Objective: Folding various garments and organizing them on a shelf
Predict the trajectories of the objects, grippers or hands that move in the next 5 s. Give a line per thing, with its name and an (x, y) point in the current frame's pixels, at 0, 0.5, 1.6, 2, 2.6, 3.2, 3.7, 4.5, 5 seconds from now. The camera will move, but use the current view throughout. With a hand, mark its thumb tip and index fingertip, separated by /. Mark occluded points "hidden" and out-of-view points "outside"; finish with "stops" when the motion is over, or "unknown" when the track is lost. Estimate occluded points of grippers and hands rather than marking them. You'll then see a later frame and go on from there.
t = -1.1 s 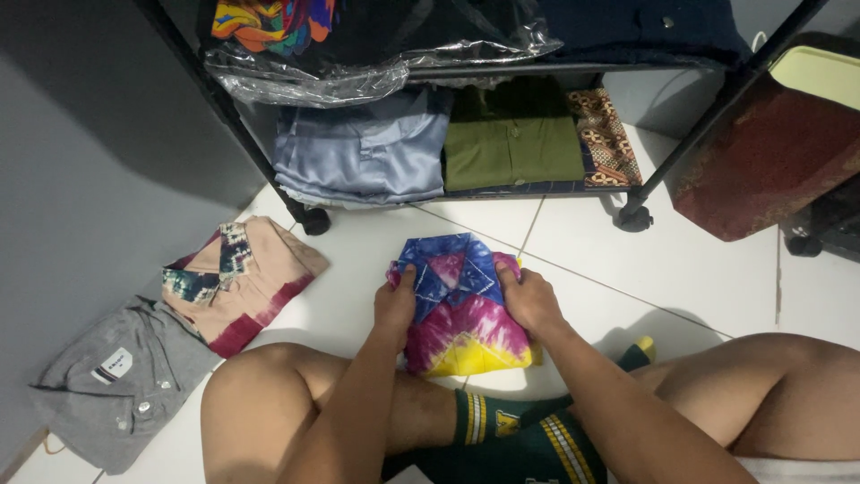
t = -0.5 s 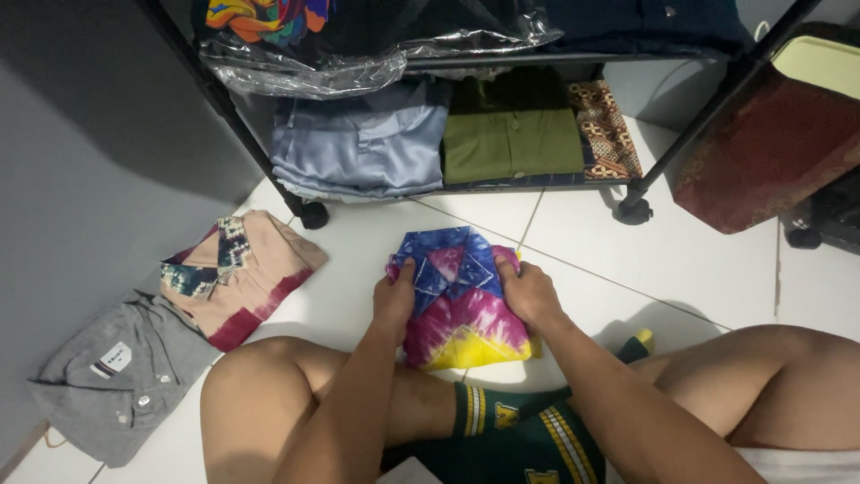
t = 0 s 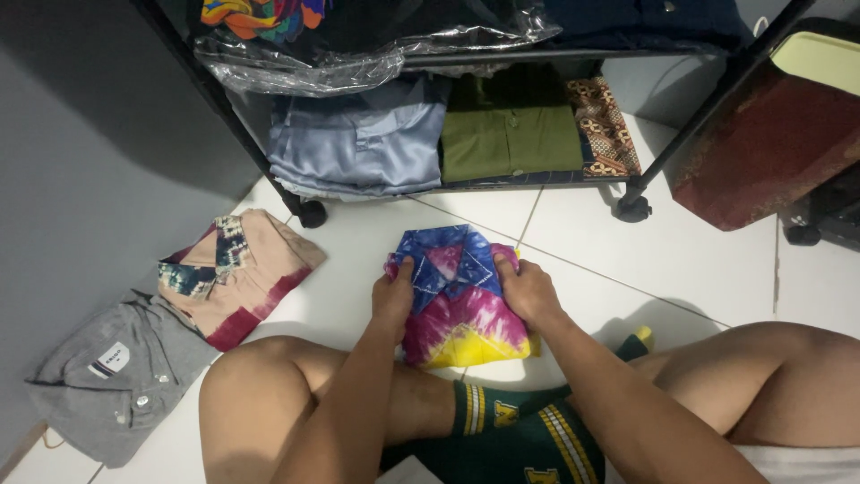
blue, magenta and yellow tie-dye shirt: (456, 296) (456, 296) (419, 286) (281, 263) (212, 260) (226, 270) (222, 253) (221, 261) (206, 272)
left hand: (419, 255)/(412, 274) (417, 254)/(409, 273) (391, 277)/(382, 265) (235, 261)/(240, 256) (157, 287)/(156, 281) (187, 291)/(177, 296) (171, 272)/(161, 277) (177, 285)/(128, 303) (338, 262)/(312, 232)
right hand: (489, 258)/(502, 280) (488, 258)/(502, 277) (450, 273)/(454, 274) (313, 232)/(330, 232) (218, 219)/(242, 219) (224, 226)/(256, 223) (356, 304)/(359, 287) (366, 326)/(363, 311) (394, 324)/(393, 304)

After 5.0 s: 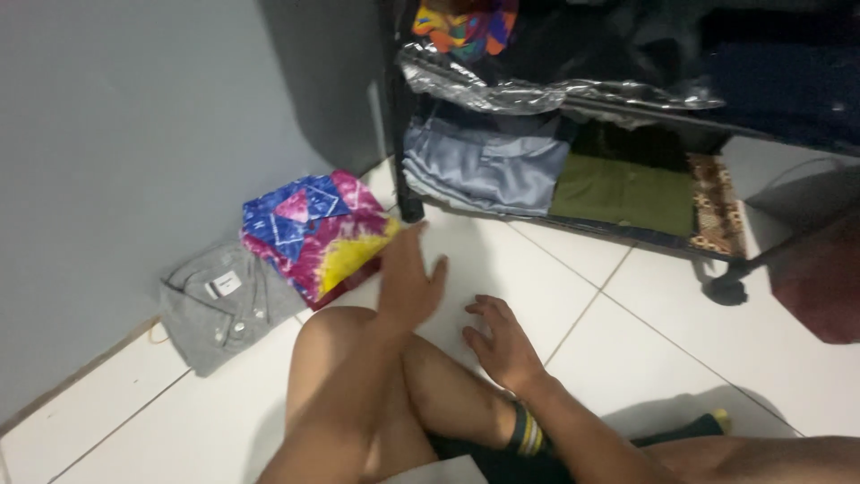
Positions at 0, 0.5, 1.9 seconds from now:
olive green button shirt: (626, 183) (626, 183) (623, 206)
left hand: (438, 256)/(423, 223) (531, 311)/(523, 278) (542, 292)/(542, 279)
right hand: (469, 327)/(470, 309) (600, 283)/(603, 257) (639, 282)/(636, 239)

